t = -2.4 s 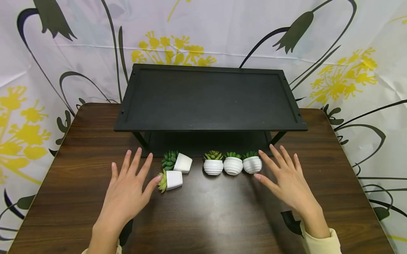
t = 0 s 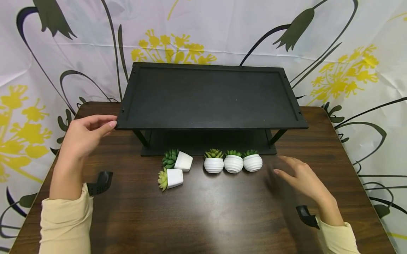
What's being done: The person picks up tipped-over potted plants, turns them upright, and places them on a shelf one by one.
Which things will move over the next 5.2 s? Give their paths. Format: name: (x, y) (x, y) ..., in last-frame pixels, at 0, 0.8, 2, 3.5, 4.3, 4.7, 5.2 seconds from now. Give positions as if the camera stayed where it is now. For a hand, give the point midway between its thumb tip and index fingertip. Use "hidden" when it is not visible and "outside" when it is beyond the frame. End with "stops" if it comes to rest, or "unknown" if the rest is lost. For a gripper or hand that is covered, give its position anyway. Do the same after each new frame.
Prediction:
green succulent in round ribbed white pot: (252, 162) (252, 162) (252, 162) (257, 166) stops
right hand: (267, 162) (248, 157) (246, 161) (252, 167) stops

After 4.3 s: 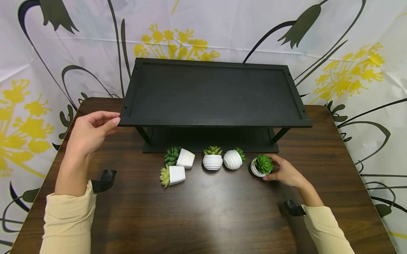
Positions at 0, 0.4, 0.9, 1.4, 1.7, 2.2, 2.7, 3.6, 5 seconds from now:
green succulent in round ribbed white pot: (261, 166) (261, 166) (263, 164) (265, 163) (267, 161) (269, 159) (271, 155) (270, 143) (243, 119)
right hand: (254, 166) (253, 166) (255, 164) (257, 163) (259, 162) (261, 161) (262, 159) (262, 147) (237, 123)

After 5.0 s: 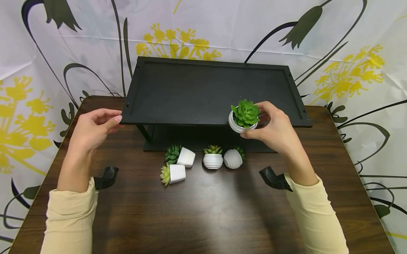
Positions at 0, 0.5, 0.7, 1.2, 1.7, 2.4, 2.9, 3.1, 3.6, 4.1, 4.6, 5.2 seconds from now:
green succulent in round ribbed white pot: (244, 118) (233, 112) (229, 111) (220, 108) (209, 107) (197, 104) (191, 102) (189, 102) (178, 101) (168, 100) (157, 99) (149, 100)
right hand: (238, 122) (228, 118) (224, 116) (215, 113) (205, 112) (193, 109) (187, 105) (185, 105) (176, 105) (167, 104) (157, 103) (149, 104)

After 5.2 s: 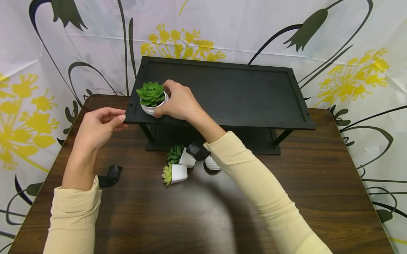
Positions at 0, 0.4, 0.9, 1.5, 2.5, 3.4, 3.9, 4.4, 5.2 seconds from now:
right hand: (153, 104) (150, 105) (152, 102) (157, 105) (173, 123) (195, 141) (214, 149) (233, 157) (234, 167)

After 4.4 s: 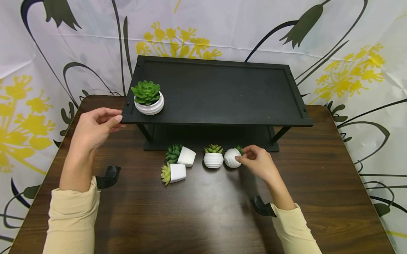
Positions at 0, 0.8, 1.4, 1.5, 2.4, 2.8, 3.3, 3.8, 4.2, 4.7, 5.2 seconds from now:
right hand: (231, 155) (232, 166) (229, 163) (229, 162) (229, 159) (227, 158) (226, 160) (227, 159) (232, 156) (234, 159) (234, 159)

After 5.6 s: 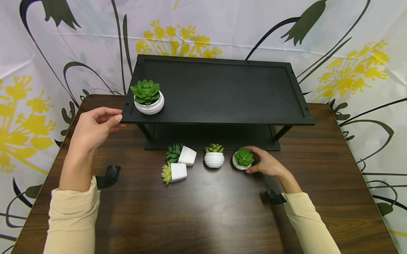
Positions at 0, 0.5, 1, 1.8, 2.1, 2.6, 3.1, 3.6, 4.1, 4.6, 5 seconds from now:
green succulent in round ribbed white pot: (242, 159) (243, 159) (243, 159) (246, 158) (247, 158) (250, 157) (253, 156) (254, 154) (256, 150) (253, 144) (247, 135)
right hand: (235, 159) (236, 159) (236, 160) (239, 159) (241, 159) (243, 158) (245, 158) (247, 156) (249, 154) (245, 148) (240, 139)

